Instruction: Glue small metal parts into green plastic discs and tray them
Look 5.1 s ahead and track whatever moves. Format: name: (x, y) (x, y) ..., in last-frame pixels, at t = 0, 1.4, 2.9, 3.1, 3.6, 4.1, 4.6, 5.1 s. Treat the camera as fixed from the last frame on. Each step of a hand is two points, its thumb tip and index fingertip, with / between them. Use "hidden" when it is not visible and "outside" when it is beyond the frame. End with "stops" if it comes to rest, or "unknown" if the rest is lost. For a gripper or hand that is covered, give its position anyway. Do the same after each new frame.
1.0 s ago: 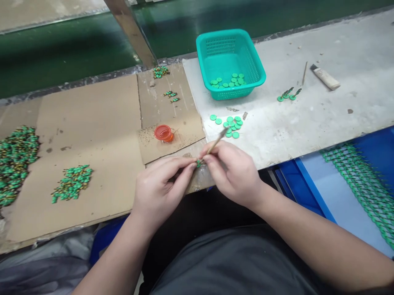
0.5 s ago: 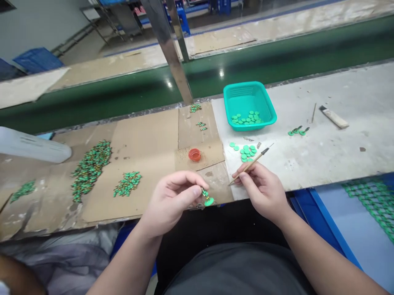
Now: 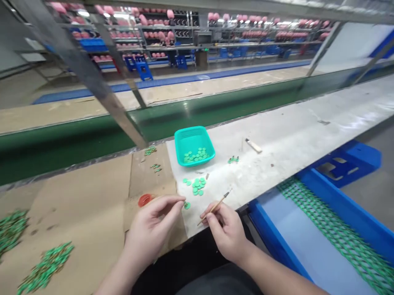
wooden glue applicator with needle tip: (215, 207) (203, 203) (166, 191) (156, 194) (154, 194) (153, 196) (168, 234) (167, 233)
small green and gold figure on green disc: (187, 204) (227, 165) stops
green plastic disc: (185, 180) (185, 180) (165, 228) (167, 228) stops
left hand: (186, 199)/(185, 202) (192, 212)/(193, 230) (160, 248)/(168, 234) (162, 250)/(168, 234) (162, 244)/(166, 242) (161, 246)/(167, 240) (160, 252)/(168, 238) (161, 251)/(169, 242)
right hand: (209, 212)/(204, 217) (199, 197)/(196, 197) (150, 195)/(150, 201) (139, 201)/(146, 209) (142, 201)/(146, 209) (141, 202)/(145, 209) (165, 229)/(158, 233) (160, 229)/(158, 233)

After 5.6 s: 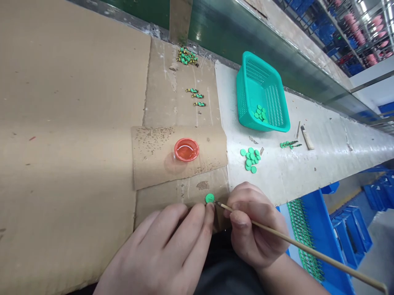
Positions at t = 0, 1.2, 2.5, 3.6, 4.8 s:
wooden glue applicator with needle tip: (288, 240) (253, 140) (254, 146) (290, 236) (289, 225)
right hand: (238, 211)/(232, 221) (197, 138)/(204, 163) (198, 143)/(205, 167) (239, 206)/(233, 219) (241, 206)/(236, 215)

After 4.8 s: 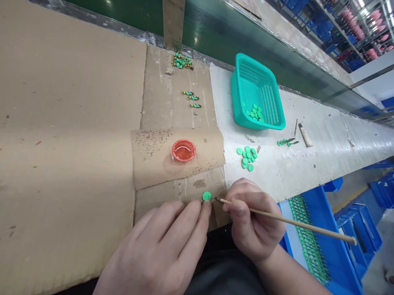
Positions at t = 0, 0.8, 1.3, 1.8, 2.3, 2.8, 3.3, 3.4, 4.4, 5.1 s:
wooden glue applicator with needle tip: (280, 219) (258, 234) (261, 219) (264, 207) (266, 196) (283, 208) (312, 265) (316, 252) (288, 193) (271, 184)
green plastic disc: (207, 197) (216, 202) (208, 203) stops
small green and gold figure: hidden hidden hidden hidden hidden hidden hidden outside (228, 245) (215, 205)
left hand: (195, 230)/(204, 216) (201, 220)/(212, 211) (203, 234)/(201, 225) unknown
right hand: (235, 202)/(230, 211) (240, 209)/(233, 213) unknown

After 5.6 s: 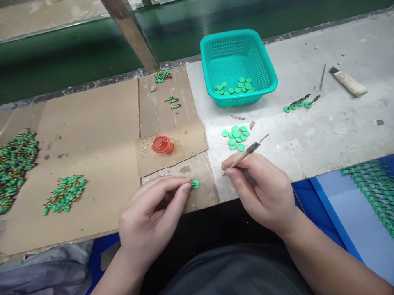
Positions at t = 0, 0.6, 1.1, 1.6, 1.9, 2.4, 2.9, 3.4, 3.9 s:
wooden glue applicator with needle tip: (244, 156) (244, 164) (198, 140) (191, 143) (180, 146) (204, 158) (199, 169) (224, 149) (258, 161)
green plastic disc: (195, 184) (196, 183) (197, 182) (196, 182) (195, 183) (196, 182) (196, 182) (196, 183) (196, 222)
small green and gold figure: (191, 184) (194, 184) (197, 183) (195, 182) (195, 184) (196, 183) (196, 183) (195, 183) (182, 226)
left hand: (185, 186)/(190, 186) (188, 191)/(193, 190) (190, 186)/(194, 184) (187, 189)/(191, 185) (187, 188)/(190, 185) (189, 186)/(194, 186) (188, 188)/(194, 187) (190, 187)/(193, 187) (180, 224)/(180, 212)
right hand: (229, 170)/(224, 173) (229, 176)/(223, 179) (195, 171)/(200, 179) (195, 175)/(198, 184) (193, 176)/(190, 182) (204, 179)/(201, 191) (201, 185)/(199, 194) (211, 173)/(212, 183) (242, 177)/(241, 184)

